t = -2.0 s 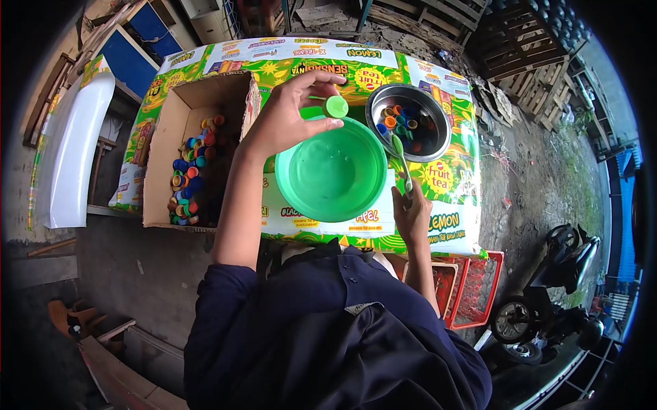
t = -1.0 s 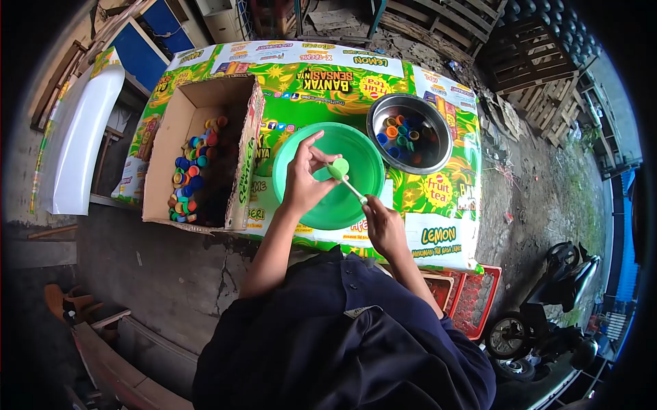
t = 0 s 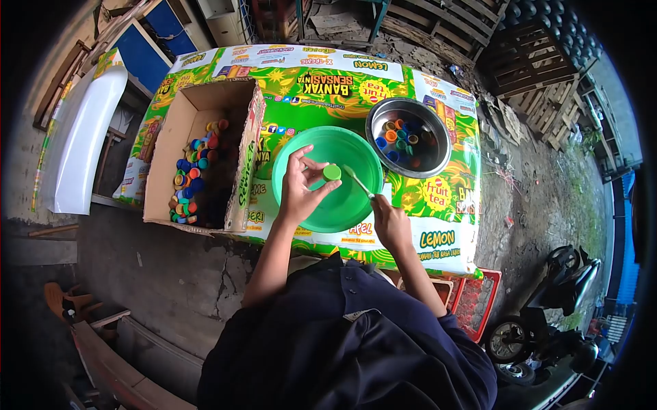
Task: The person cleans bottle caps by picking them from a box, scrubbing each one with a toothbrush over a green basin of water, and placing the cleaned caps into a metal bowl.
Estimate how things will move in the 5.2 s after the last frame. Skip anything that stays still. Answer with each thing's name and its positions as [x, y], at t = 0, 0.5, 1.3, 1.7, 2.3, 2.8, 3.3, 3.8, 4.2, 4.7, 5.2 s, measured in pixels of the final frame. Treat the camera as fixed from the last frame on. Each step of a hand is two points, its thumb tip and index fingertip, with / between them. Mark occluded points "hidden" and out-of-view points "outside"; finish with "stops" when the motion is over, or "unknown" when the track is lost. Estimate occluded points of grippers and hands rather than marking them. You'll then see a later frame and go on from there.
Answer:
green and white toothbrush: [364, 189] [346, 182] [360, 178] [374, 168] [357, 179] [357, 178] [413, 132] [381, 163] [397, 178] [398, 186] [396, 196]
light green bottle cap: [332, 172] [328, 157] [329, 162] [329, 166] [335, 166] hidden hidden hidden hidden hidden hidden
dark blue bottle cap: hidden hidden hidden hidden hidden hidden hidden [199, 181] [200, 177] [298, 164] [335, 186]
left hand: [338, 183]/[312, 147] [313, 160]/[326, 150] [315, 159]/[334, 159] [317, 159]/[338, 170] [323, 155]/[342, 169] [348, 172]/[362, 173] [222, 174]/[223, 164] [202, 187]/[195, 175] [206, 176]/[196, 168] [298, 157]/[295, 164] [333, 196]/[335, 180]
right hand: [374, 204]/[376, 198] [355, 204]/[359, 194] [364, 198]/[368, 194] [368, 193]/[372, 187] [368, 197]/[373, 194] [359, 199]/[365, 182] [412, 156]/[429, 136] [383, 187]/[390, 168] [394, 203]/[403, 187] [395, 210]/[404, 196] [395, 219]/[403, 206]

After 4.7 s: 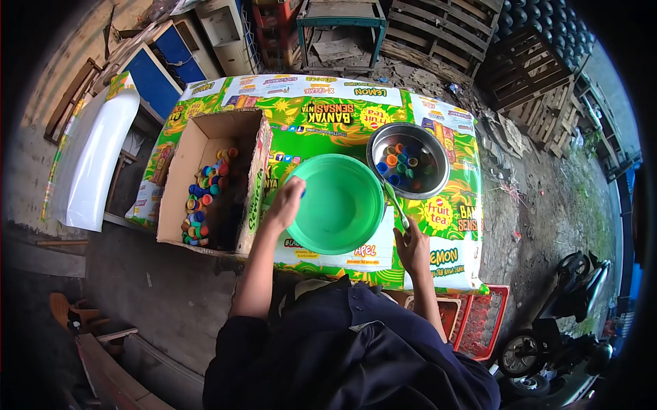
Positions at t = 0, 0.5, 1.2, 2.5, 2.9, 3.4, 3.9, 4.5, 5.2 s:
green and white toothbrush: [397, 208] [397, 217] [395, 218] [372, 206] [365, 215] [364, 211] [362, 207] [355, 212] [364, 214]
dark blue bottle cap: [303, 191] [339, 211] [342, 187] [337, 194] [335, 197] [329, 192] [331, 196] [336, 201] [341, 199]
left hand: [303, 184]/[300, 191] [338, 220]/[339, 205] [346, 199]/[341, 180] [343, 204]/[321, 178] [341, 207]/[318, 182] [326, 197]/[322, 184] [324, 195]/[333, 190] [321, 188]/[340, 200] [330, 187]/[348, 198]
right hand: [396, 230]/[403, 217] [396, 239]/[403, 226] [394, 240]/[401, 226] [377, 228]/[379, 222] [373, 234]/[376, 228] [368, 233]/[368, 232] [371, 231]/[374, 223] [367, 232]/[371, 226] [375, 232]/[379, 227]

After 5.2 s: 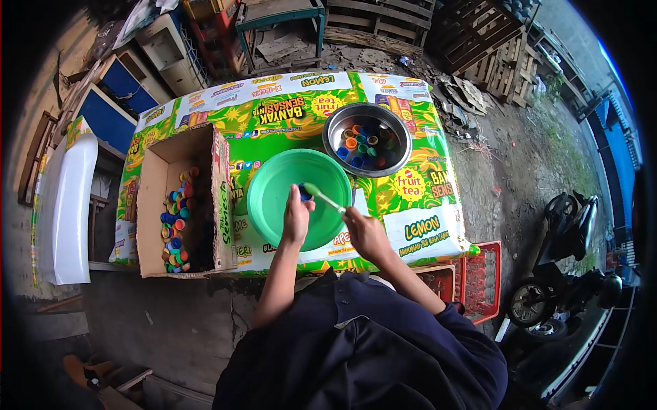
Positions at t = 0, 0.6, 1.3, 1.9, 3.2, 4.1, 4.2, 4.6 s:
green and white toothbrush: [332, 203] [311, 190] [322, 175] [340, 182] [352, 197] [337, 201] [330, 211] [335, 196]
dark blue bottle cap: [304, 193] [317, 206] hidden hidden hidden hidden hidden hidden
light blue bottle cap: hidden hidden hidden [268, 199] [293, 185] [301, 197] stops
left hand: [291, 184]/[311, 191] [304, 196]/[324, 199] [202, 219]/[201, 206] [273, 208]/[261, 187] [296, 194]/[284, 161] [306, 204]/[273, 176] [306, 206]/[274, 176] [308, 205]/[279, 176]
right hand: [347, 218]/[349, 212] [315, 219]/[319, 192] [328, 202]/[330, 183] [341, 208]/[346, 192] [357, 221]/[361, 205] [348, 216]/[353, 216] [343, 227]/[346, 223] [346, 211]/[351, 211]

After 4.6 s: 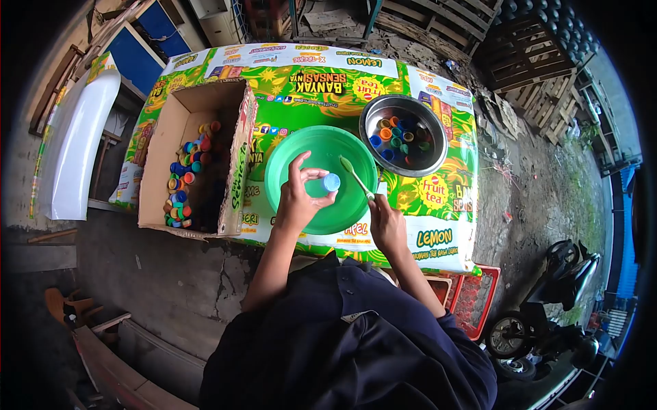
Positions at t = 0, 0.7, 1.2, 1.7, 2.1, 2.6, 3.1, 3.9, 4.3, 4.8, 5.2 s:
green and white toothbrush: [361, 186] [361, 199] [335, 200] [339, 195] [364, 181] [343, 195] [333, 180] [381, 146] [377, 154] [387, 168] [384, 174]
light blue bottle cap: [331, 181] [325, 175] [315, 176] [319, 176] [321, 176] [324, 174] [340, 195] [413, 148] stops
light blue bottle cap: hidden hidden hidden hidden hidden hidden hidden hidden hidden [198, 152] [313, 180]
left hand: [333, 189]/[310, 152] [325, 183]/[306, 153] [301, 167]/[321, 178] [304, 166]/[325, 181] [305, 166]/[329, 176] [306, 168]/[331, 172] [323, 184]/[342, 190] [229, 161]/[226, 151] [221, 165]/[217, 156] [208, 147]/[198, 145] [318, 189]/[316, 170]
right hand: [369, 205]/[374, 205] [369, 218]/[370, 221] [352, 218]/[347, 200] [353, 215]/[348, 195] [366, 206]/[369, 182] [358, 214]/[359, 190] [334, 205]/[343, 182] [375, 174]/[390, 149] [374, 185]/[386, 160] [383, 196]/[392, 176] [380, 203]/[390, 185]

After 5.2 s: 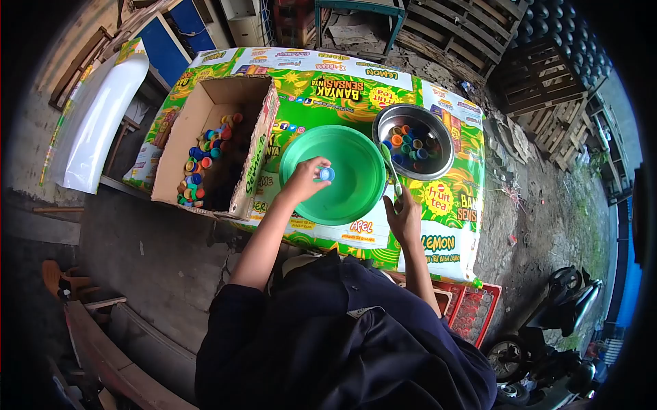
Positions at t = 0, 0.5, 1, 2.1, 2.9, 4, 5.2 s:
green and white toothbrush: [392, 171] [395, 179] [386, 178] [352, 196] [361, 180] [360, 175] [353, 183]
light blue bottle cap: [325, 173] [336, 180] [336, 141] [338, 170] [337, 173] [326, 170] [331, 160]
left hand: [329, 182]/[329, 164] [333, 188]/[336, 174] [337, 154]/[335, 121] [342, 179]/[321, 150] [342, 182]/[322, 152] [312, 159]/[334, 172] [333, 172]/[325, 152]
right hand: [387, 198]/[397, 182] [388, 206]/[399, 192] [382, 204]/[390, 189] [362, 214]/[365, 211] [368, 198]/[372, 196] [365, 196]/[368, 191] [365, 203]/[368, 198]

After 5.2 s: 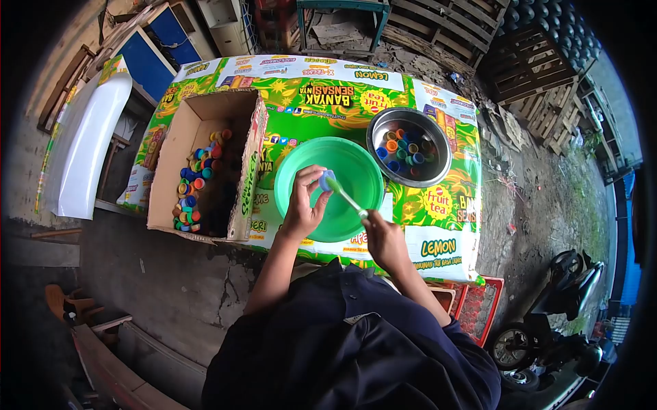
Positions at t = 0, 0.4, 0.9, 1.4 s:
green and white toothbrush: [351, 202] [377, 174] [390, 145] [380, 154]
left hand: [331, 193]/[321, 173] [334, 197]/[330, 180] [282, 203]/[288, 188] [195, 215]/[196, 206]
right hand: [365, 221]/[368, 215] [380, 197]/[381, 196] [389, 165]/[393, 161] [379, 179]/[387, 159]

